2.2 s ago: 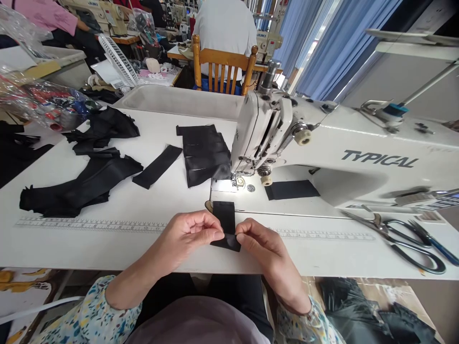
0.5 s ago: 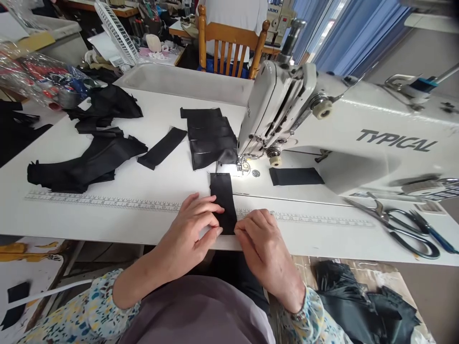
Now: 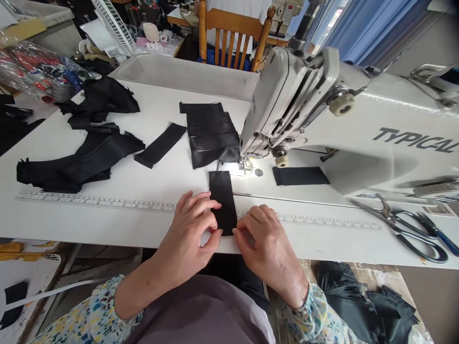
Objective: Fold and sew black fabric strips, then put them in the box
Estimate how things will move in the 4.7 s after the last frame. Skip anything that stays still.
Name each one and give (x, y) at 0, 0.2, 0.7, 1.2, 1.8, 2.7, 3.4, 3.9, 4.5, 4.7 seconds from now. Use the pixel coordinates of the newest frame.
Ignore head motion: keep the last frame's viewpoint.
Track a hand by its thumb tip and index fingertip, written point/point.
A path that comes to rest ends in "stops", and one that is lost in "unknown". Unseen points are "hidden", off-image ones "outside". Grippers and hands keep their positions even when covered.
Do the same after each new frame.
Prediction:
black fabric strip: (223, 201) (223, 201) (223, 201) (223, 198) (220, 194) (216, 195) (203, 182) (204, 177) (208, 179) (209, 178)
left hand: (216, 227)/(213, 237) (215, 227)/(212, 236) (213, 225)/(215, 233) (209, 226)/(230, 239) (215, 226)/(224, 251) (229, 237)/(221, 247) (234, 186)/(238, 192) (234, 184)/(236, 192) (234, 179)/(236, 186) (232, 178)/(237, 183)
right hand: (241, 227)/(240, 237) (242, 228)/(241, 237) (243, 229)/(242, 235) (244, 228)/(239, 231) (243, 228)/(240, 228) (244, 223)/(239, 221) (249, 194)/(238, 183) (252, 189)/(237, 181) stops

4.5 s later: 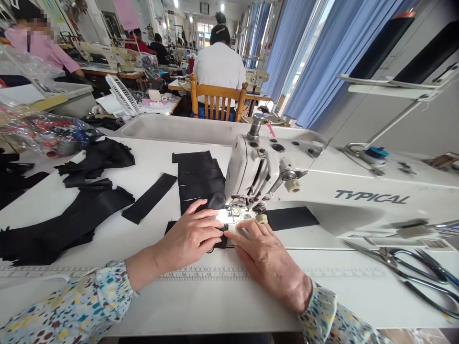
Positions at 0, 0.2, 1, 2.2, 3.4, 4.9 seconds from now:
black fabric strip: (195, 234) (196, 233) (196, 233) (187, 236) (154, 278) (167, 283)
left hand: (221, 233)/(224, 239) (220, 231)/(225, 236) (219, 229)/(225, 235) (203, 258)/(203, 266) (172, 290)/(179, 283) (174, 282)/(176, 277)
right hand: (242, 243)/(226, 232) (242, 243)/(225, 233) (240, 246)/(223, 236) (229, 240)/(225, 244) (193, 284)/(186, 282) (193, 274)/(193, 288)

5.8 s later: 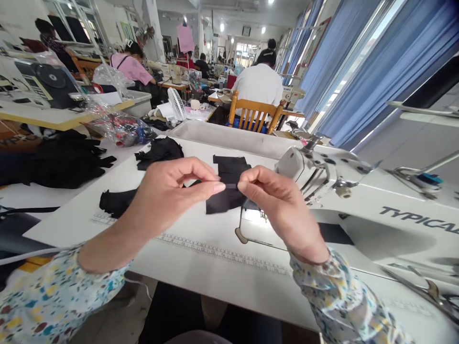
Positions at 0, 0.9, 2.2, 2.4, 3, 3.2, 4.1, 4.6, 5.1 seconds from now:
black fabric strip: (226, 194) (225, 238) (224, 233) (224, 234) (225, 236) (224, 236) (221, 226) (237, 225) (238, 222)
left hand: (221, 192)/(215, 196) (220, 263)/(218, 276) (215, 259)/(237, 269) (217, 258)/(239, 271) (225, 259)/(219, 287) (229, 260)/(221, 282) (247, 248)/(248, 256) (264, 242)/(262, 251) (262, 235)/(263, 241)
right hand: (239, 189)/(240, 197) (244, 262)/(245, 272) (249, 265)/(244, 264) (249, 264)/(243, 264) (248, 264)/(243, 264) (248, 264)/(243, 264) (270, 255)/(258, 244) (275, 250)/(262, 236) (280, 245)/(268, 229)

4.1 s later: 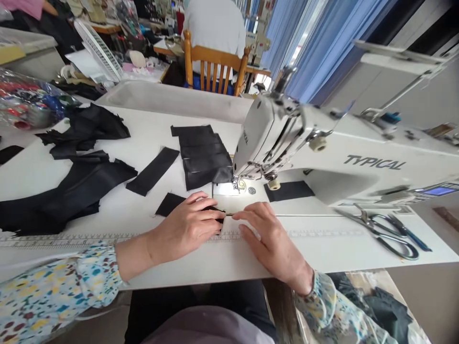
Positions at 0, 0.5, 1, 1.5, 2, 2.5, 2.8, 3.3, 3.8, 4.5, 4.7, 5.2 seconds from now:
black fabric strip: (188, 209) (207, 204) (209, 200) (209, 200) (210, 200) (210, 200) (210, 200) (209, 198) (210, 197) (209, 199) stops
left hand: (221, 226)/(223, 232) (238, 214)/(237, 223) (236, 207)/(237, 212) (236, 203)/(236, 211) (236, 203)/(237, 212) (236, 203)/(237, 209) (235, 204)/(237, 212) (235, 196)/(237, 205) (233, 196)/(239, 200) (233, 199)/(241, 205) (232, 200)/(239, 207) (228, 209)/(238, 216)
right hand: (245, 226)/(232, 218) (249, 219)/(236, 208) (254, 212)/(241, 200) (251, 211)/(239, 200) (250, 212)/(239, 200) (251, 209)/(238, 200) (250, 211)/(238, 200) (249, 202)/(237, 192) (248, 201)/(237, 190) (250, 203)/(238, 192) (249, 204)/(237, 194) (246, 200)/(235, 198)

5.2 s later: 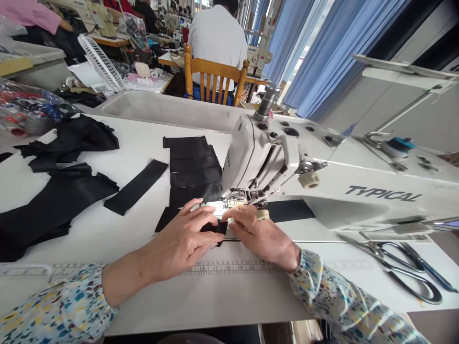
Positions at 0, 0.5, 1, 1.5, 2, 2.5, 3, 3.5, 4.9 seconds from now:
black fabric strip: (191, 224) (192, 228) (190, 235) (165, 248) (164, 247) (165, 246) (162, 246) (164, 249) (169, 249)
left hand: (212, 236)/(224, 244) (214, 237)/(222, 234) (218, 257)/(222, 233) (180, 272)/(186, 252) (174, 274)/(182, 271) (173, 270)/(181, 274) (172, 271)/(174, 277) (165, 280)/(165, 285) (165, 289)/(161, 306)
right hand: (234, 223)/(223, 220) (235, 224)/(230, 229) (232, 238)/(225, 244) (197, 272)/(191, 262) (192, 269)/(186, 270) (192, 270)/(186, 272) (195, 270)/(190, 281) (195, 273)/(189, 284) (199, 270)/(198, 284)

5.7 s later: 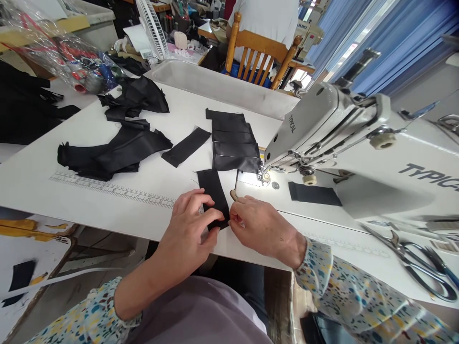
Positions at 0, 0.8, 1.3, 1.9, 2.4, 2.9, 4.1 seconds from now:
black fabric strip: (214, 196) (213, 194) (210, 197) (203, 194) stops
left hand: (213, 224)/(221, 224) (211, 222)/(226, 228) (206, 229)/(217, 235) (207, 219)/(223, 229) (213, 227)/(213, 240) (218, 228)/(218, 223) (213, 221)/(218, 221)
right hand: (238, 217)/(236, 224) (248, 239)/(230, 220) (243, 233)/(226, 219) (241, 234)/(227, 218) (241, 235)/(227, 219) (242, 234)/(227, 218) (230, 222)/(223, 221)

